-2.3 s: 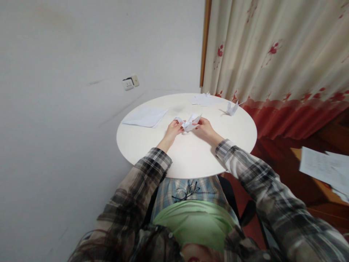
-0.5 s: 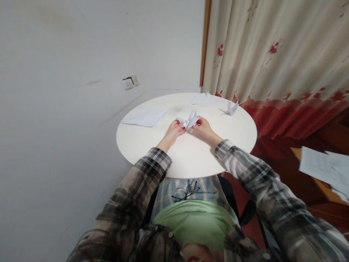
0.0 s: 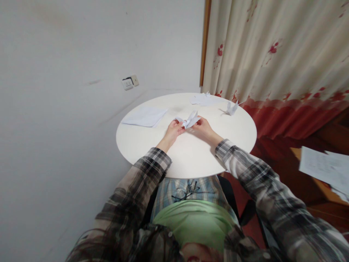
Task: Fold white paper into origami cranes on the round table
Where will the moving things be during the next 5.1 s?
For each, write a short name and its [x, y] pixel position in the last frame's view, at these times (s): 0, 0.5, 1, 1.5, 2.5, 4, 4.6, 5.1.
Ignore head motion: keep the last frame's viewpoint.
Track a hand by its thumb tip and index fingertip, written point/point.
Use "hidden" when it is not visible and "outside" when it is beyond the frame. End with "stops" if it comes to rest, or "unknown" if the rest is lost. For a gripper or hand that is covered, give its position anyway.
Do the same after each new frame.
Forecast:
white origami crane: [189, 122] [189, 121] [189, 125] [189, 125] [189, 125] [189, 125] [186, 123] [208, 113]
left hand: [184, 122]/[183, 121] [186, 124]/[184, 124] [185, 127]/[184, 127] [185, 128]/[186, 128] [185, 128]/[183, 128] [181, 126]/[182, 124] [177, 124]/[178, 122] [177, 125]/[178, 122]
right hand: [190, 125]/[192, 123] [191, 127]/[193, 125] [190, 129]/[190, 127] [193, 128]/[192, 128] [193, 128]/[193, 127] [194, 124]/[194, 123] [193, 122]/[192, 121] [214, 113]/[213, 113]

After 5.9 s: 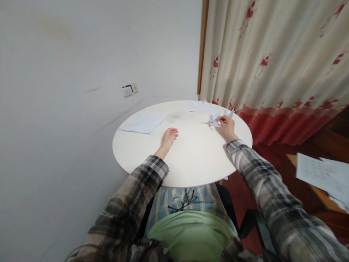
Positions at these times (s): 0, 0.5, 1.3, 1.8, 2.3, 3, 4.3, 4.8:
white paper sheet: [143, 123] [143, 123] [144, 124] [145, 124] [172, 124] [187, 142] stops
left hand: [176, 132]/[177, 131] [176, 132]/[178, 130] [157, 132]/[153, 127] [150, 130]/[152, 131] [174, 135]/[176, 132] [183, 139]/[182, 140] [181, 136]/[174, 130] [178, 135]/[171, 130]
right hand: [221, 120]/[219, 120] [221, 119]/[222, 117] [224, 120]/[224, 120] [210, 132]/[209, 131] [208, 131]/[208, 131] [200, 128]/[200, 127] [189, 134]/[193, 127] unknown

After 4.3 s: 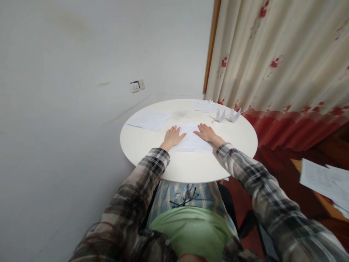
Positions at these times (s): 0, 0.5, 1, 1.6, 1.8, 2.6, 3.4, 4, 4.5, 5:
white paper sheet: [189, 138] [189, 138] [189, 138] [189, 139] [189, 139] [188, 131] [188, 128] [188, 128] [189, 129] [190, 135]
left hand: [186, 133]/[179, 127] [183, 132]/[176, 127] [179, 130]/[173, 123] [180, 133]/[174, 124] [179, 133]/[173, 121] [177, 127]/[174, 122] [179, 129]/[178, 125] [179, 130]/[178, 125] [178, 130]/[179, 127] [175, 131]/[177, 128]

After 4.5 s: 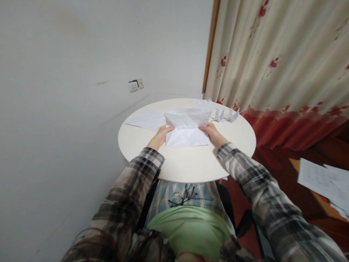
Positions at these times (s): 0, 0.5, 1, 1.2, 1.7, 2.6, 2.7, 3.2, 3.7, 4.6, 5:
white paper sheet: [187, 128] [188, 134] [187, 135] [187, 136] [188, 136] [186, 134] [186, 133] [185, 134] [189, 145] stops
left hand: [176, 129]/[176, 126] [173, 130]/[175, 127] [168, 122]/[174, 124] [169, 119]/[175, 123] [174, 130]/[176, 124] [171, 127]/[172, 122] [171, 126]/[173, 122] [173, 124]/[171, 127] [179, 129]/[177, 133] [181, 127]/[179, 124] [183, 129]/[181, 126]
right hand: [199, 129]/[199, 125] [200, 129]/[200, 126] [200, 127]/[201, 129] [200, 127]/[200, 129] [201, 129]/[201, 130] [202, 129]/[200, 128] [202, 129]/[200, 129] [203, 122]/[199, 128] [200, 122]/[196, 126] [191, 132]/[194, 129] [192, 128]/[195, 129]

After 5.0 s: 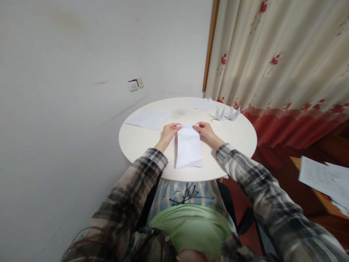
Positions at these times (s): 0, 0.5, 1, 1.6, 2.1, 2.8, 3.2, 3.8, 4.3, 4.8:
white paper sheet: [189, 146] [189, 146] [189, 147] [188, 146] [187, 146] [190, 143] [186, 141] [188, 134] [187, 131] [183, 127]
left hand: [183, 128]/[181, 125] [183, 128]/[181, 126] [183, 128]/[181, 127] [182, 128]/[180, 126] [181, 127]/[179, 126] [186, 131]/[185, 131] [182, 128]/[182, 129] [184, 127]/[181, 126] [185, 129]/[184, 128] [180, 125]/[179, 126]

